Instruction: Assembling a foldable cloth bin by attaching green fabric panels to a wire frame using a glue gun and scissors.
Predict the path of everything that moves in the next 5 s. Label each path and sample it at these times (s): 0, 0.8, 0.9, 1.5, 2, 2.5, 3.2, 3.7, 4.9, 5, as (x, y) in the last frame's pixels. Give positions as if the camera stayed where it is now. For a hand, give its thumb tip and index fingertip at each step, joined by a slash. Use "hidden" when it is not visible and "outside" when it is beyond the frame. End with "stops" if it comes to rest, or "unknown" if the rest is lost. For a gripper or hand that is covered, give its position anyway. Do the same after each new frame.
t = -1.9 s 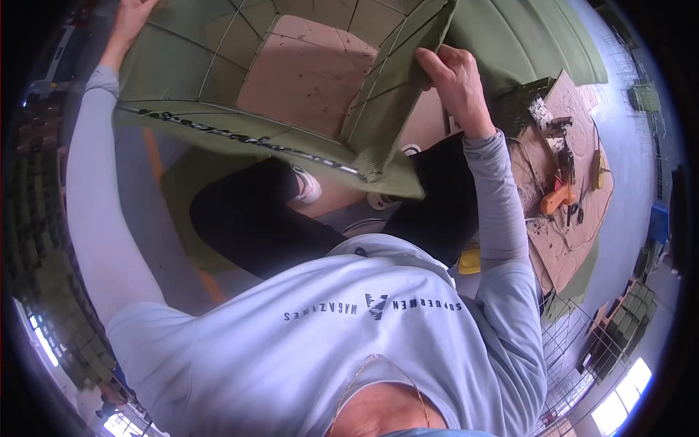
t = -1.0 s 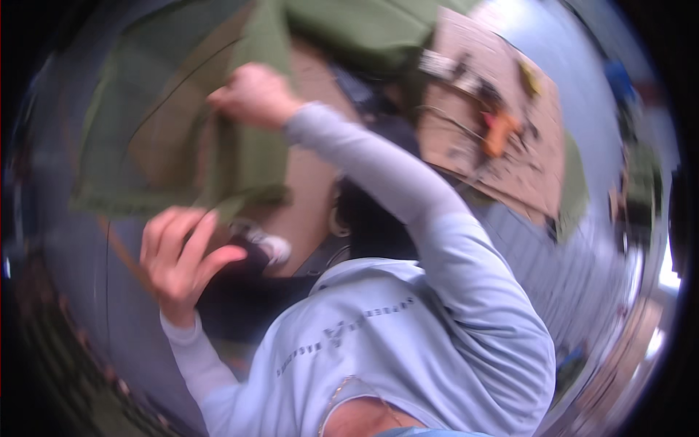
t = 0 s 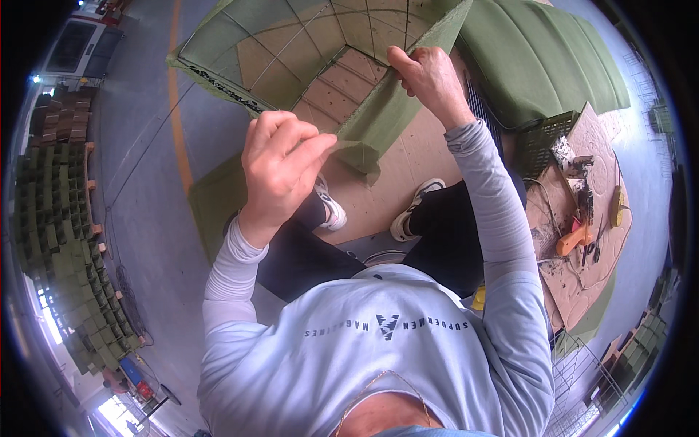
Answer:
green fabric wire-frame bin: (325, 68) (332, 60) (330, 62) (328, 68) (320, 67) (318, 62) (317, 63) (323, 64) (308, 77) (310, 76)
left hand: (324, 152)/(330, 140) (343, 122)/(334, 115) (342, 120)/(334, 112) (317, 115)/(315, 97) (321, 123)/(311, 117) (330, 123)/(319, 115) (330, 133)/(314, 127) (335, 125)/(326, 119) (304, 167)/(307, 154) (310, 162)/(314, 148)
right hand: (389, 53)/(408, 77) (389, 55)/(409, 76) (386, 57)/(414, 79) (353, 114)/(361, 103) (354, 108)/(363, 100) (354, 151)/(340, 129) (360, 125)/(364, 111) (355, 103)/(358, 96) (362, 142)/(345, 127) (363, 141)/(346, 126)

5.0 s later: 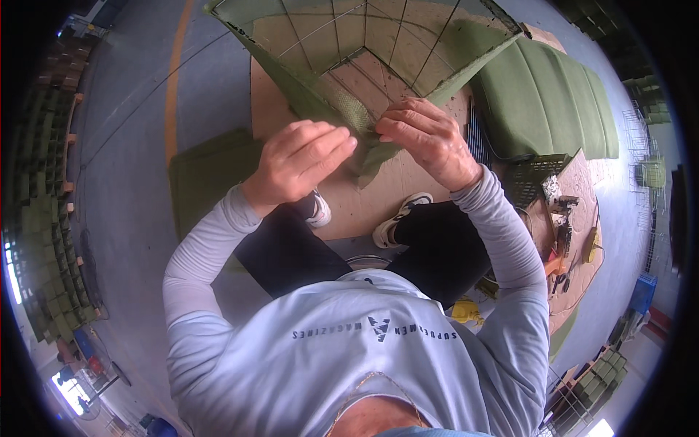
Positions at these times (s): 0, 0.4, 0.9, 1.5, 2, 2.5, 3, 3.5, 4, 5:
green fabric wire-frame bin: (363, 68) (362, 66) (367, 60) (369, 68) (375, 76) (367, 71) (382, 74) (380, 78) (381, 76) (382, 72)
left hand: (338, 152)/(352, 139) (350, 143)/(359, 126) (359, 138)/(367, 119) (372, 145)/(374, 138) (371, 143)/(374, 125) (363, 145)/(364, 133) (361, 133)/(373, 122) (382, 161)/(398, 154) (400, 149)/(411, 140) (415, 123)/(409, 115)
right hand: (395, 143)/(385, 125) (392, 140)/(384, 126) (386, 130)/(384, 124) (401, 147)/(397, 122) (386, 129)/(384, 122) (378, 150)/(381, 123) (450, 136)/(459, 127) (419, 186)/(428, 158) (427, 177)/(428, 166) (435, 147)/(431, 129)

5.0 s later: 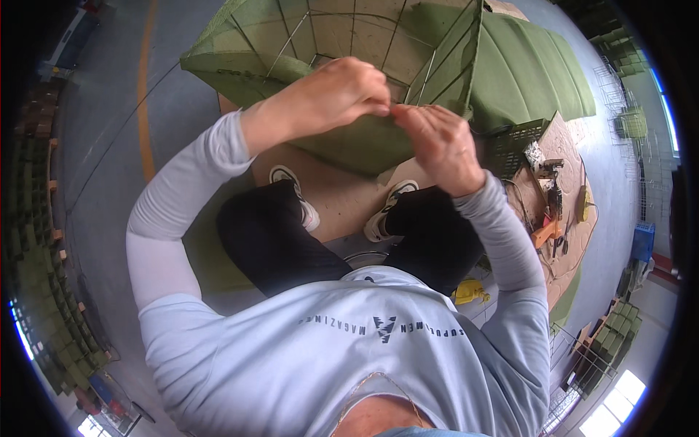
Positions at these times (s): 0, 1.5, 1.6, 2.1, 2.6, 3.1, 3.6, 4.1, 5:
green fabric wire-frame bin: (344, 66) (340, 64) (338, 62) (355, 58) (350, 58) (357, 57) (351, 57) (362, 55) (378, 54)
left hand: (386, 111)/(378, 104) (310, 83)/(317, 63) (314, 99)/(323, 78) (378, 90)/(373, 82) (305, 94)/(312, 72) (316, 71)/(314, 63) (292, 85)/(291, 75) (279, 93)/(284, 49) (321, 104)/(312, 45)
right hand: (410, 132)/(403, 114) (356, 108)/(362, 85) (350, 111)/(357, 90) (398, 86)/(412, 85) (348, 93)/(346, 73) (357, 60)/(358, 64) (321, 85)/(327, 83) (305, 92)/(322, 79) (378, 77)/(387, 69)

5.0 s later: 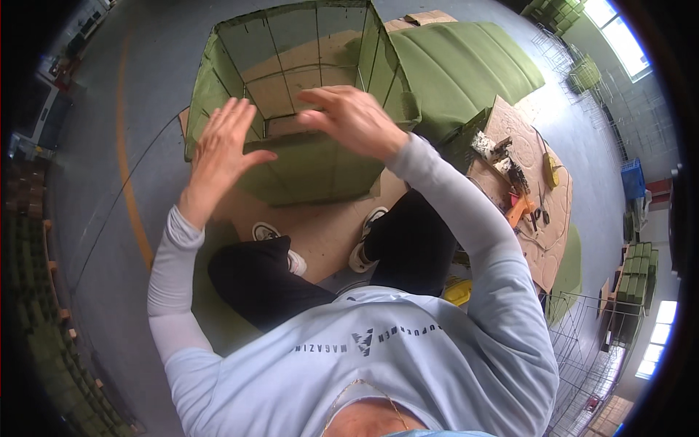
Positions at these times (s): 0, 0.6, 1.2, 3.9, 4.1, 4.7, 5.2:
green fabric wire-frame bin: (304, 104) (304, 104) (288, 97) hidden (359, 167) (301, 195) (304, 197)
left hand: (271, 158)/(253, 112) (227, 102)/(187, 85) (172, 81)/(164, 79) unknown
right hand: (301, 126)/(314, 116) (402, 54)/(402, 61) (375, 45)/(391, 52) (494, 202)/(497, 202) (519, 226)/(521, 238) (532, 211)/(528, 209) (522, 225)/(525, 186)

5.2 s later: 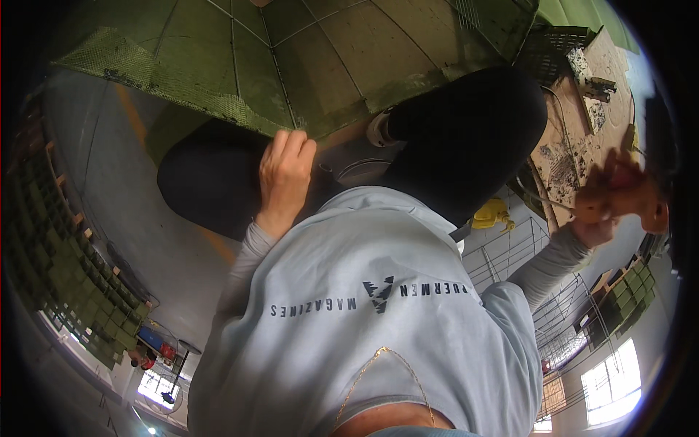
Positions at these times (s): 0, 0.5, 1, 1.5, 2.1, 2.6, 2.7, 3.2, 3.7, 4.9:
green fabric wire-frame bin: (300, 55) (298, 61) (299, 64) (301, 66) (300, 66) (305, 67) (306, 66) (312, 64) (316, 2) (314, 50)
orange glue gun: (620, 197) (368, 131) (350, 128) (358, 134) (381, 135) (372, 141) (378, 140) (397, 135) (612, 205) (587, 151)
right hand: (597, 210)/(618, 163) (397, 191)/(385, 159) (381, 183)/(373, 166) (385, 187)/(374, 164) (401, 185)/(396, 165) (389, 190)/(382, 167) (393, 189)/(386, 167) (421, 189)/(409, 155) (604, 207)/(605, 192) (550, 113)/(551, 104)

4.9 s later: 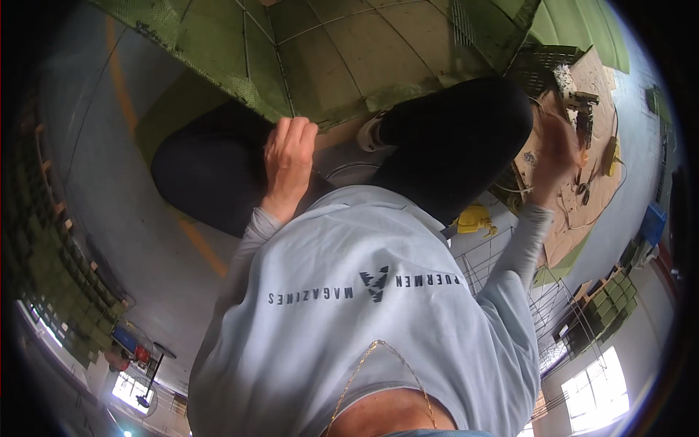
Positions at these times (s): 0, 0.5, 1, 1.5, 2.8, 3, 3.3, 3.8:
green fabric wire-frame bin: (322, 49) (332, 55) (338, 59) (338, 49) (366, 29) (361, 26) (364, 24) (359, 19)
left hand: (308, 139)/(311, 132) (310, 134)/(311, 129) (304, 140)/(287, 139) (284, 108)/(276, 114) (301, 130)/(305, 113) (299, 126)/(299, 114) (300, 125)/(300, 112) (291, 123)/(290, 111)
right hand: (536, 122)/(537, 114) (328, 131)/(328, 122) (331, 120)/(333, 116) (321, 97)/(323, 95) (333, 76)/(332, 70) (325, 110)/(316, 98) (323, 121)/(312, 109) (312, 125)/(304, 103)

